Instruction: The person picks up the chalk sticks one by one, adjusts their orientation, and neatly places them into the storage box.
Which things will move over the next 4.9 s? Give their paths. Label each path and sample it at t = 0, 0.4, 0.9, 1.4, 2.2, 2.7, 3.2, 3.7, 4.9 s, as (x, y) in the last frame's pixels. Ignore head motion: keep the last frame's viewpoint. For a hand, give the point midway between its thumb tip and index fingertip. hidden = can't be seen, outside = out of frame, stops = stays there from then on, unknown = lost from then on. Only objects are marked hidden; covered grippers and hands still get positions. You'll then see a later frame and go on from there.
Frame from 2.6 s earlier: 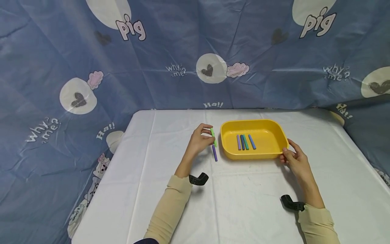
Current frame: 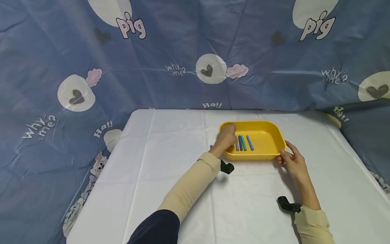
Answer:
left hand: (230, 135) (230, 135) (232, 138) (233, 130) (210, 125) (201, 132) (200, 136) (208, 145) (209, 146)

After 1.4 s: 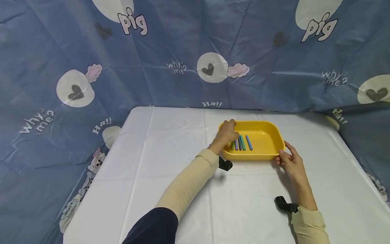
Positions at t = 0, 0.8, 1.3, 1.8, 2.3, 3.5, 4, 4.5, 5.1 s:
purple chalk stick: (214, 149) (214, 149) (214, 149) (214, 149) (215, 150) (214, 148) (216, 138) (224, 133) (233, 132)
left hand: (233, 129) (210, 124) (201, 131) (199, 134) (208, 144) (208, 145) (209, 136) (214, 131) (221, 129)

